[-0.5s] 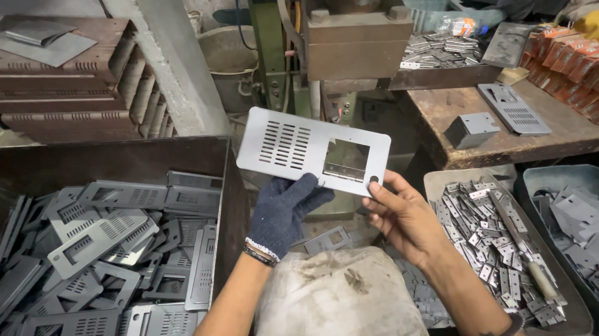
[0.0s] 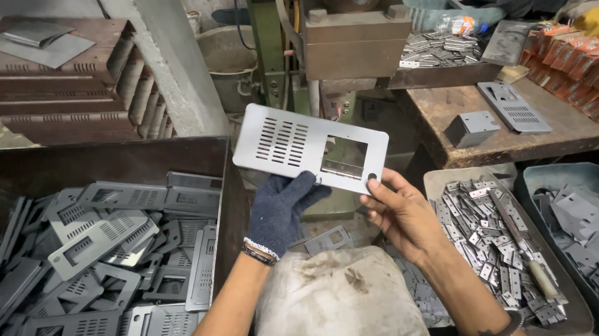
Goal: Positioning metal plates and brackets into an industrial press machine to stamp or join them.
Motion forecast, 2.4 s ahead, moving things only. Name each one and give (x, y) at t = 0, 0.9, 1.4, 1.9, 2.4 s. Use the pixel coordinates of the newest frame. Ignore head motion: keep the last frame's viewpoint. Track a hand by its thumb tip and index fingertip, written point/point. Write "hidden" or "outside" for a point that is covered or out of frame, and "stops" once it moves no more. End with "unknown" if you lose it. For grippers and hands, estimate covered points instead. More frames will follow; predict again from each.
grey vented metal plate with hinge bracket: (310, 148) (305, 138) (313, 101) (313, 110) (312, 108)
left hand: (304, 175)/(307, 162) (300, 161)/(299, 150) (308, 112)/(308, 114) (307, 112)/(306, 115) (282, 105)/(287, 105)
right hand: (374, 184)/(368, 174) (370, 166)/(363, 161) (371, 123)/(368, 122) stops

